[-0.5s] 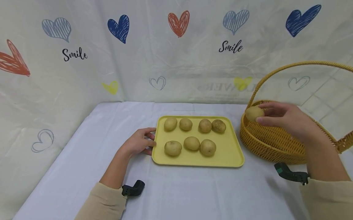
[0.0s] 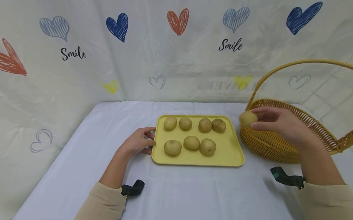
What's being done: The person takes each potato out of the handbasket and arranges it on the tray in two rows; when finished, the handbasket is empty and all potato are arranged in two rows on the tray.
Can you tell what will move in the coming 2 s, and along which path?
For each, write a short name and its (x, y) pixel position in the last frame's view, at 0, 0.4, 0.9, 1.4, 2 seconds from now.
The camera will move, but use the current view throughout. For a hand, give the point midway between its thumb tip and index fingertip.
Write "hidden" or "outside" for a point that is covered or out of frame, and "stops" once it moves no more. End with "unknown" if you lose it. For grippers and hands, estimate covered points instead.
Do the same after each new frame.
small yellow-brown potato: (248, 119) (245, 123) (240, 132) (225, 144) (225, 149)
right hand: (256, 120) (252, 124) (248, 131) (232, 145) (231, 149)

